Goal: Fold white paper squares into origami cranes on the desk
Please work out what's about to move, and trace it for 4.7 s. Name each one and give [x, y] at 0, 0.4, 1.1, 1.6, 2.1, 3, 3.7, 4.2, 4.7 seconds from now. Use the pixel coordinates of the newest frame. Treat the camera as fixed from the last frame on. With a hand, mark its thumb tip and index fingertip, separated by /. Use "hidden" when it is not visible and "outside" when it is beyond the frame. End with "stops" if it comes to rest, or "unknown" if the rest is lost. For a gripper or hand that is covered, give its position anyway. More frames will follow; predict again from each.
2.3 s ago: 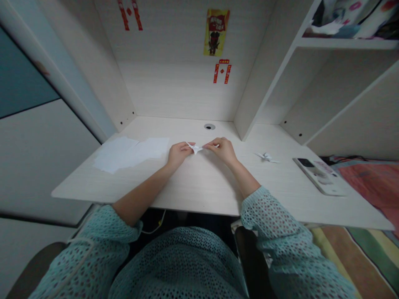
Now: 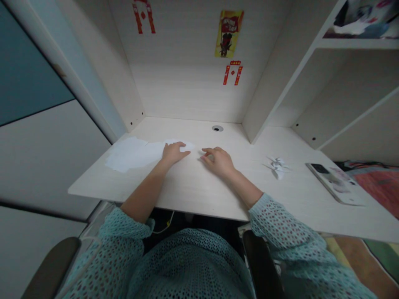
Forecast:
white paper square: [192, 150] [201, 147] [202, 146] [206, 146] [208, 143] [200, 144] [204, 143] [202, 146] [203, 147]
left hand: [189, 152]/[185, 146] [199, 148]/[200, 148] [198, 142]/[197, 138] [200, 146]/[201, 148] [206, 153]/[204, 145] [195, 146]/[193, 151] [202, 148]/[199, 144] stops
right hand: [203, 157]/[202, 151] [205, 157]/[212, 139] [208, 157]/[207, 154] [212, 148]/[214, 149] [216, 145]/[216, 143] [212, 153]/[212, 150] [215, 146]/[215, 146] stops

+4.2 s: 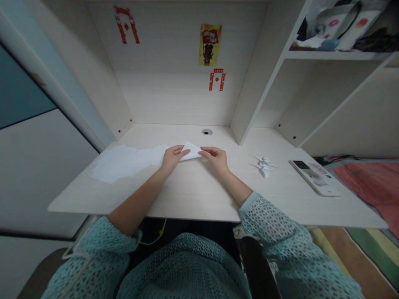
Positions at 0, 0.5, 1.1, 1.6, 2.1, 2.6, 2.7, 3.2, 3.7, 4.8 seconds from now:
left hand: [191, 151]/[189, 148] [191, 150]/[189, 148] [194, 154]/[193, 153] [195, 152]/[193, 157] [193, 150]/[192, 155] [195, 153]/[193, 156] [195, 153]/[193, 157] [198, 157]/[196, 159] [198, 159]/[196, 163] [194, 151]/[193, 155]
right hand: [200, 152]/[201, 149] [201, 152]/[201, 150] [198, 154]/[197, 150] [197, 153]/[199, 155] [196, 154]/[199, 158] [198, 155]/[200, 158] [198, 155]/[201, 159] [199, 152]/[204, 158] [207, 147]/[209, 152] [201, 151]/[204, 159]

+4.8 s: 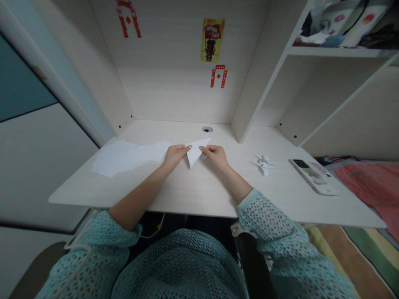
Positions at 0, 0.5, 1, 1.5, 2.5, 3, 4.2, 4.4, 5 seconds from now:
white paper square: [195, 151] [195, 148] [195, 149] [196, 149] [196, 149] [184, 146] [187, 147] [188, 147] [194, 156]
left hand: [194, 147]/[193, 151] [193, 146]/[192, 150] [193, 148]/[193, 148] [193, 148]/[193, 149] [195, 149]/[194, 149] [187, 142]/[185, 147] [190, 144]/[188, 150] [191, 144]/[189, 150] [196, 153]/[194, 155]
right hand: [201, 147]/[204, 155] [198, 149]/[200, 158] [198, 150]/[201, 158] [198, 148]/[200, 158] [196, 153]/[201, 161] [193, 155]/[195, 164] [198, 160]/[202, 168] [197, 160]/[202, 168] [198, 151]/[196, 152]

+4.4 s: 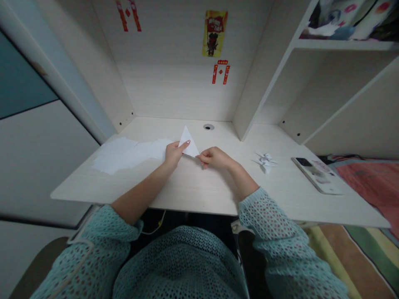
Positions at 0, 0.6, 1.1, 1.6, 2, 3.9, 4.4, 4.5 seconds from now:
white paper square: [188, 144] [195, 154] [196, 157] [196, 160] [196, 156] [197, 151] [195, 147] [195, 147]
left hand: [191, 141]/[190, 147] [197, 150]/[194, 153] [199, 156]/[196, 158] [198, 159]/[194, 163] [199, 153]/[195, 158] [198, 146]/[197, 152] [193, 141]/[193, 147] [192, 141]/[193, 148]
right hand: [197, 157]/[202, 166] [199, 148]/[197, 150] [198, 150]/[198, 153] [198, 150]/[199, 152] [200, 146]/[201, 150] unknown

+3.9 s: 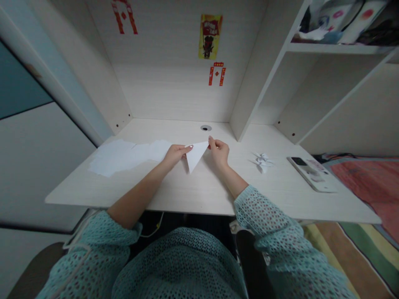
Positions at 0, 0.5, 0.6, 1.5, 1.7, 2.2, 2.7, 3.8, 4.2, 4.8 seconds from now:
white paper square: [195, 153] [192, 148] [192, 148] [183, 150] [180, 148] [182, 149] [181, 150] [190, 148] [192, 146] [193, 144]
left hand: [195, 147]/[194, 153] [190, 143]/[190, 148] [189, 143]/[190, 150] [186, 139]/[185, 144] [181, 136]/[181, 141] [181, 138]/[182, 141] [184, 140]/[185, 143] [191, 150]/[191, 140] [187, 147]/[186, 146] [182, 145]/[183, 147]

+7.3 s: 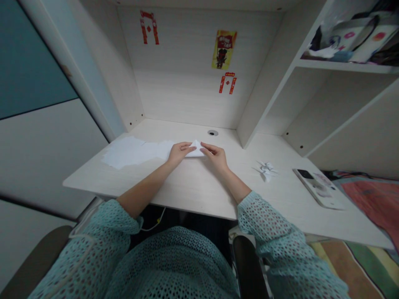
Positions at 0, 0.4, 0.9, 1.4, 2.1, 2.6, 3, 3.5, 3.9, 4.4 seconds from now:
left hand: [196, 148]/[195, 144] [196, 147]/[194, 141] [197, 148]/[195, 143] [197, 147]/[195, 143] [198, 149]/[196, 149] [195, 145]/[194, 147] [195, 144]/[195, 147] [191, 142]/[191, 145] [192, 143]/[192, 146] [200, 154]/[199, 155]
right hand: [202, 149]/[201, 144] [201, 150]/[200, 144] [202, 150]/[200, 144] [202, 150]/[201, 144] [202, 152]/[199, 147] [201, 148]/[205, 144] [198, 149]/[200, 155] [198, 151]/[199, 157] [198, 152]/[201, 158] [201, 149]/[203, 156]

